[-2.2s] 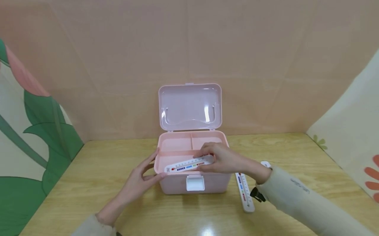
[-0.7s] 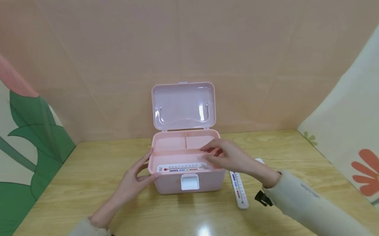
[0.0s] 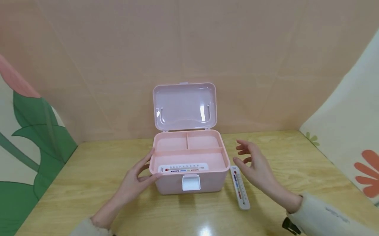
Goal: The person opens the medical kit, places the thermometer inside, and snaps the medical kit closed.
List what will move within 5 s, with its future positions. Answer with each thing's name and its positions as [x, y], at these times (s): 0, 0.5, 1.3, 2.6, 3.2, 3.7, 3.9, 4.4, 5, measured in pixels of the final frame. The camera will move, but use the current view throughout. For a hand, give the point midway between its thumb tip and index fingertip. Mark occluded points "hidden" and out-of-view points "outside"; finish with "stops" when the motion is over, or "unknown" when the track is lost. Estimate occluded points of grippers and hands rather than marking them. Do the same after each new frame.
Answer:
white thermometer: [240, 187] [240, 187] [240, 187] [240, 187] [241, 186] [243, 183] [244, 181] [246, 179] [248, 176]
right hand: [242, 149] [244, 157] [243, 173] [245, 189] [248, 188] [250, 185] [251, 184] [251, 182] [253, 178]

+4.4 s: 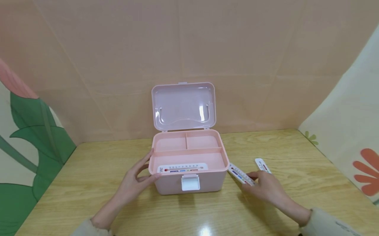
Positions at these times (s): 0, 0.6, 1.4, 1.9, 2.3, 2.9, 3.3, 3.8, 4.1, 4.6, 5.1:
white thermometer: [245, 178] [247, 175] [250, 167] [251, 163] [253, 156] [253, 151] [249, 150] [243, 149] [238, 150] [229, 153] [220, 156]
right hand: [250, 182] [253, 178] [258, 170] [260, 165] [261, 159] [262, 154] [258, 153] [254, 152] [248, 154] [239, 155] [229, 157]

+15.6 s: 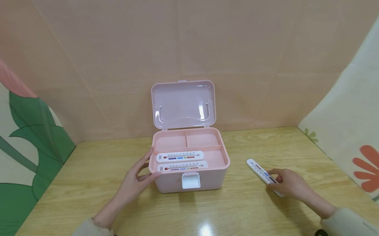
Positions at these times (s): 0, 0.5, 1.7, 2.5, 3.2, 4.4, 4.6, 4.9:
white thermometer: [265, 178] [265, 171] [265, 167] [263, 158] [264, 151] [241, 142] [235, 142] [228, 143]
right hand: [275, 179] [276, 174] [273, 169] [270, 160] [271, 152] [252, 145] [245, 146] [239, 146]

